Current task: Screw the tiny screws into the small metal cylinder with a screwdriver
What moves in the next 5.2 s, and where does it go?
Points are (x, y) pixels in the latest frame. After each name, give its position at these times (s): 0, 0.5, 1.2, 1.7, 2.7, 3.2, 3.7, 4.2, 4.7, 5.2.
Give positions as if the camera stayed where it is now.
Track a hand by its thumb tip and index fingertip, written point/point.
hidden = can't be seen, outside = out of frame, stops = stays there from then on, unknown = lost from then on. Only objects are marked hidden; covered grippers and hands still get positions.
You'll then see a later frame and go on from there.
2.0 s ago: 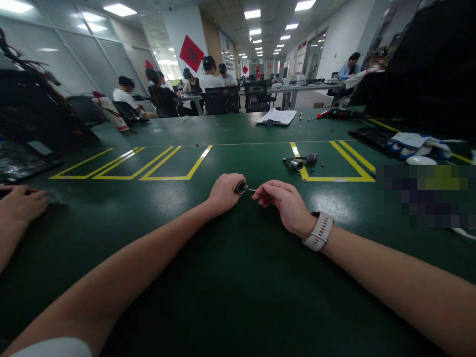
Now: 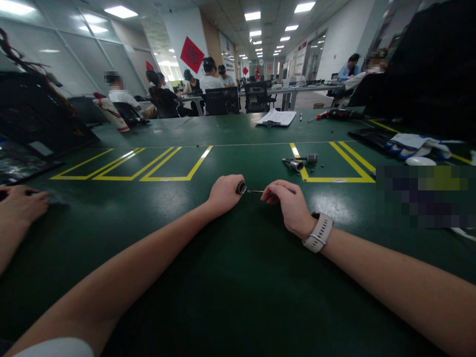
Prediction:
small metal cylinder: (241, 187) (241, 187) (242, 182) (237, 180) (236, 180) (237, 181) (233, 177) (234, 179) (234, 180) (236, 183)
left hand: (242, 188)/(242, 190) (248, 188)/(242, 190) (243, 188)/(245, 181) (244, 186)/(239, 180) (241, 183)/(246, 180) (239, 186)/(244, 184) (242, 181)/(237, 179) (242, 183)/(238, 179) (245, 184)/(241, 179) (249, 185)/(243, 186)
right hand: (269, 187)/(265, 195) (269, 188)/(265, 196) (272, 185)/(268, 195) (265, 188)/(260, 196) (256, 194)/(252, 194) (262, 188)/(258, 189) (262, 188)/(258, 190) (263, 187)/(258, 189) (257, 193)/(250, 195) (254, 193)/(247, 197)

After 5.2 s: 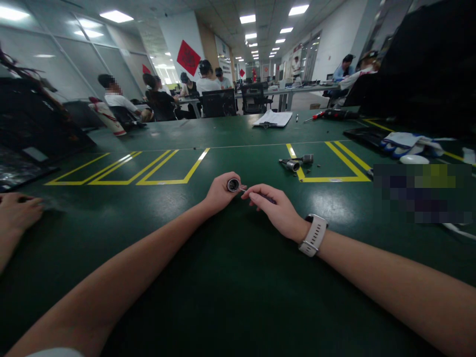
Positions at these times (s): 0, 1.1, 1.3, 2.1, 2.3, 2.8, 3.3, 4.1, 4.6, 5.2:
right hand: (250, 195)/(243, 199) (255, 196)/(248, 203) (258, 193)/(250, 197) stops

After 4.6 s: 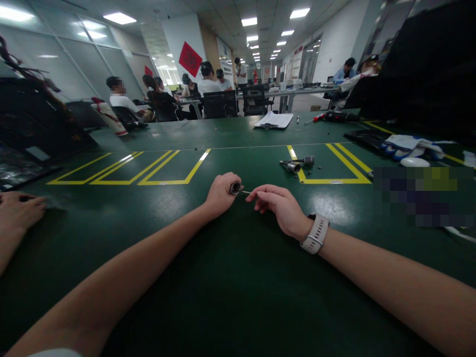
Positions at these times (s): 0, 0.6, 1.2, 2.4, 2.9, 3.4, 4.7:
small metal cylinder: (235, 188) (235, 187) (232, 185) (236, 188) (236, 190) (231, 182) (213, 172)
purple-handled screwdriver: (257, 195) (257, 194) (256, 190) (262, 197) (263, 196) (270, 188) (286, 290)
left hand: (242, 187)/(238, 190) (242, 187)/(238, 189) (243, 185)/(236, 187) (247, 191)/(242, 190) (245, 195)/(246, 194) (237, 185)/(236, 185) (224, 169)/(215, 176)
right hand: (258, 195)/(251, 197) (259, 193)/(252, 196) (261, 191)/(254, 193) (262, 192)/(258, 199) (262, 192)/(257, 198) (267, 186)/(263, 189) (315, 325)/(291, 320)

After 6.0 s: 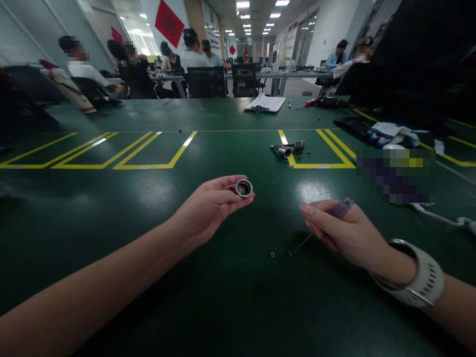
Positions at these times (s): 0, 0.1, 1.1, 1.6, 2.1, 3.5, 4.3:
small metal cylinder: (243, 187) (245, 189) (269, 220) (268, 225) (267, 226) (266, 227) (268, 230)
purple-handled screwdriver: (324, 223) (324, 224) (336, 269) (331, 289) (334, 293) (331, 296) (334, 290)
left hand: (242, 199)/(247, 179) (243, 200)/(248, 179) (275, 232)/(276, 209) (276, 226)/(277, 216) stops
right hand: (303, 209)/(321, 240) (300, 213)/(320, 244) (306, 263)/(304, 273) (298, 276)/(299, 287) (298, 279)/(304, 292) (295, 279)/(303, 291) (301, 274)/(306, 291)

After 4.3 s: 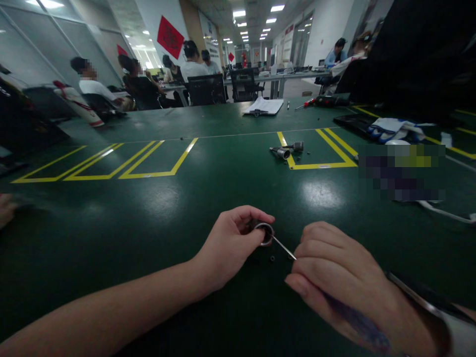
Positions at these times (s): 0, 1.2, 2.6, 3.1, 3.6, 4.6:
small metal cylinder: (263, 234) (261, 216) (269, 237) (263, 225) (260, 206) (266, 215)
purple-handled screwdriver: (326, 295) (331, 256) (333, 303) (350, 276) (311, 228) (346, 274)
left hand: (271, 230)/(273, 222) (268, 221)/(264, 205) (274, 234)/(284, 222) (270, 229)/(272, 210) (266, 213)/(257, 195) (269, 221)/(269, 204)
right hand: (293, 278)/(299, 296) (304, 241)/(313, 269) (296, 282)/(306, 295) (313, 263)/(312, 281) (293, 213)/(296, 238) (319, 259)/(299, 265)

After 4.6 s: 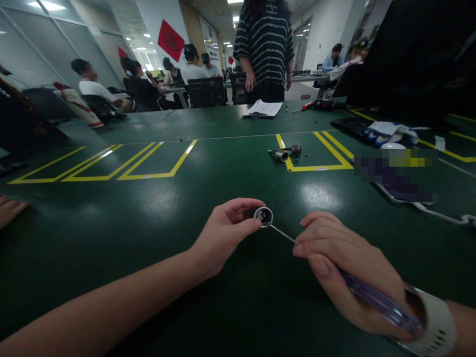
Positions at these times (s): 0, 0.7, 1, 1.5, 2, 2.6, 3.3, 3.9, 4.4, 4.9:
small metal cylinder: (263, 216) (267, 233) (266, 232) (255, 213) (240, 200) (229, 199) (226, 202) (233, 208) stops
purple-handled screwdriver: (338, 272) (322, 275) (321, 278) (333, 279) (303, 228) (263, 210) (253, 212) (265, 215) (265, 220) (260, 208)
left hand: (267, 222)/(266, 205) (271, 231)/(275, 219) (269, 230)/(275, 218) (263, 221)/(265, 202) (248, 210)/(243, 195) (244, 201)/(234, 202) (243, 203)/(232, 205) (243, 207)/(237, 211) stops
right hand: (313, 258)/(294, 263) (291, 262)/(287, 269) (293, 263)/(288, 273) (302, 261)/(288, 264) (278, 220)/(278, 232) (252, 208)/(241, 212) (249, 210)/(237, 211) (254, 213)/(243, 221) (253, 217)/(243, 225) (261, 202)/(251, 211)

